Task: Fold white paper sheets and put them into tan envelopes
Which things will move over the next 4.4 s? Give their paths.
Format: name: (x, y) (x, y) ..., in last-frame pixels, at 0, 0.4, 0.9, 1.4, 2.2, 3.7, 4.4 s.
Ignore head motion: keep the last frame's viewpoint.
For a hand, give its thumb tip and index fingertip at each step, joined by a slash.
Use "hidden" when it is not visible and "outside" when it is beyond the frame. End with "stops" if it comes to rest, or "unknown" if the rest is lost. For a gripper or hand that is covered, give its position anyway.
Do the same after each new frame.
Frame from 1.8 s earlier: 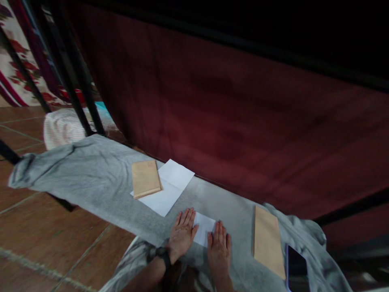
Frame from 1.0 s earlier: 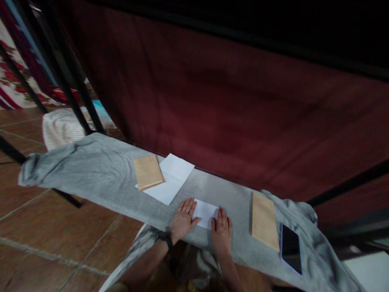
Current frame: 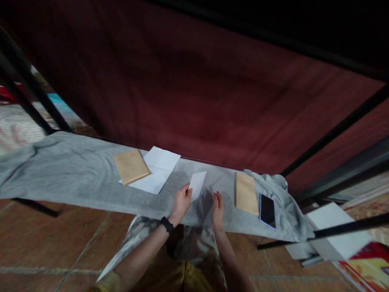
folded white paper: (196, 186) (193, 193) (194, 196) (195, 193) (194, 194) (190, 195) (194, 195)
left hand: (192, 191)/(194, 190) (186, 195)/(183, 193) (180, 202)/(181, 195) (196, 199)/(195, 189) (190, 199)/(191, 190) (187, 198)/(186, 188) (192, 197)/(188, 185)
right hand: (216, 198)/(216, 192) (204, 196)/(202, 198) (207, 193)/(205, 188) (198, 206)/(193, 198) (191, 200)/(190, 192) (197, 200)/(198, 189) (201, 200)/(202, 190)

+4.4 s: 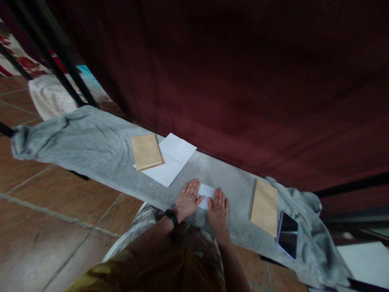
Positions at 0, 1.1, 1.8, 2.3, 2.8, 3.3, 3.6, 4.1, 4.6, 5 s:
left hand: (203, 197)/(200, 183) (192, 194)/(193, 182) (199, 204)/(198, 190) (211, 207)/(214, 197) (216, 201)/(220, 192) (209, 208)/(213, 196) (199, 202)/(198, 188) (197, 200)/(195, 188) (196, 190)/(195, 183) (196, 192)/(195, 183)
right hand: (211, 202)/(215, 191) (208, 210)/(211, 198) (208, 209)/(214, 196) (210, 212)/(215, 200) (212, 222)/(212, 208) (212, 225)/(212, 211) (214, 224)/(213, 210) (203, 211)/(204, 198) (202, 209)/(205, 197) (209, 194)/(204, 190)

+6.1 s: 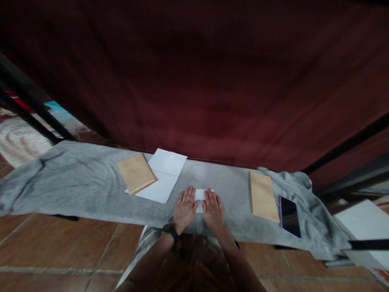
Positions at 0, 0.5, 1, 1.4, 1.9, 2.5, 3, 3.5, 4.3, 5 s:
folded white paper: (200, 200) (200, 202) (200, 204) (202, 206) (208, 193) (203, 205) stops
left hand: (197, 202)/(195, 191) (192, 203)/(188, 191) (190, 201)/(188, 195) (195, 204)/(193, 206) (194, 200)/(189, 190) (141, 191)/(144, 185) (135, 190)/(138, 192) (144, 190)/(144, 193) (148, 189)/(147, 192) (146, 190)/(147, 192)
right hand: (205, 204)/(205, 193) (215, 208)/(217, 195) (209, 218)/(209, 205) (197, 223)/(198, 206) (217, 196)/(211, 192) (212, 210)/(216, 199) (212, 211)/(213, 201) stops

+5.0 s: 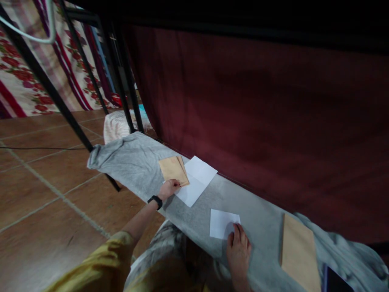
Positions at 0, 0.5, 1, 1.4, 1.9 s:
folded white paper: (226, 225) (225, 225) (235, 225) stops
tan envelope: (173, 172) (176, 170) (200, 216) (214, 232) (220, 237)
left hand: (179, 186)/(179, 188) (182, 184)/(184, 185) (219, 263)/(224, 247) (203, 252)/(222, 219) (211, 263)/(229, 224)
right hand: (233, 237)/(234, 225) (233, 235)/(233, 224) (222, 239)/(216, 228) (234, 251)/(228, 238) (241, 248)/(235, 238)

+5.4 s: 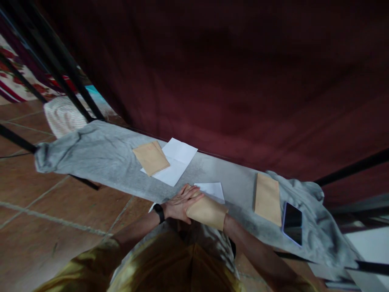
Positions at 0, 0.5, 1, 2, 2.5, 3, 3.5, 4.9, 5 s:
folded white paper: (210, 192) (210, 192) (210, 192) (223, 188) (224, 189) (224, 190) (222, 192) hidden hidden
tan envelope: (202, 208) (200, 206) (188, 194) (184, 193) (185, 193) (188, 193) (194, 196) (205, 182) (206, 181)
left hand: (191, 225)/(203, 195) (190, 221)/(203, 193) (180, 207)/(183, 182) (174, 208)/(177, 183) (174, 208)/(178, 183) (178, 206)/(182, 181) (183, 208)/(188, 183) (193, 192)/(188, 183) (200, 197)/(198, 192)

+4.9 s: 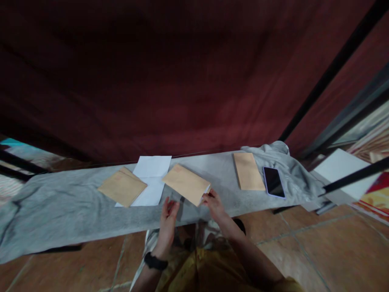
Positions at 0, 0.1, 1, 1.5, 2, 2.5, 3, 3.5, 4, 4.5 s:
left hand: (177, 203)/(170, 196) (186, 204)/(184, 199) (187, 199)/(186, 189) (196, 176)/(194, 167) (197, 190)/(198, 180) (196, 207)/(199, 195) (193, 208)/(198, 202) (189, 204)/(194, 200) (183, 203)/(186, 197) (195, 216)/(189, 202)

